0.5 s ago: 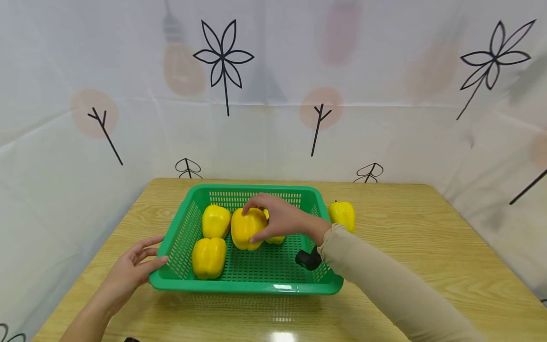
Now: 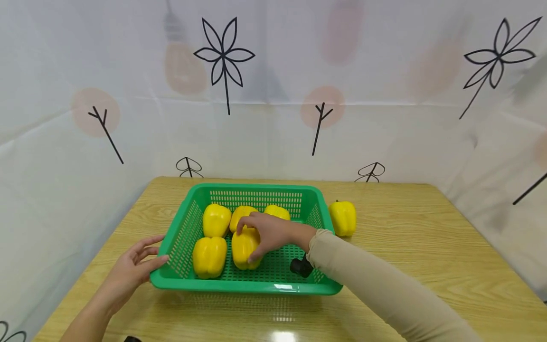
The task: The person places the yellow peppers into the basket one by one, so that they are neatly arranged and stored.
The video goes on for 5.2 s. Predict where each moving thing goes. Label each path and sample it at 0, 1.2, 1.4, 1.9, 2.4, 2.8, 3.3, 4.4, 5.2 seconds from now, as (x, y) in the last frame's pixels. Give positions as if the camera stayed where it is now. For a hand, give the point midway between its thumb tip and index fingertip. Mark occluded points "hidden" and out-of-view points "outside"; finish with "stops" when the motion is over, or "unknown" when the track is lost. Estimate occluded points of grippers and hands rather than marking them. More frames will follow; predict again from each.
right hand: (251, 251) (256, 249) (262, 239) (276, 228) (296, 225) (314, 225) (337, 224) (358, 222) (354, 212)

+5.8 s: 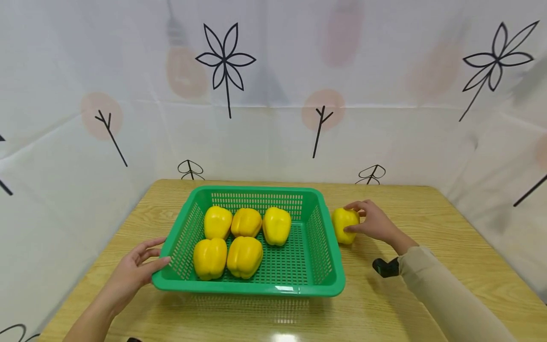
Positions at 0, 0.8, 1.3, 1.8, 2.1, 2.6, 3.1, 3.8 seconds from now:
yellow bell pepper: (345, 225) (350, 217) (350, 207) (341, 204) (331, 207) (308, 216) (281, 229) hidden
right hand: (354, 221) (361, 211) (360, 203) (351, 199) (340, 202) (318, 210) (290, 221) unknown

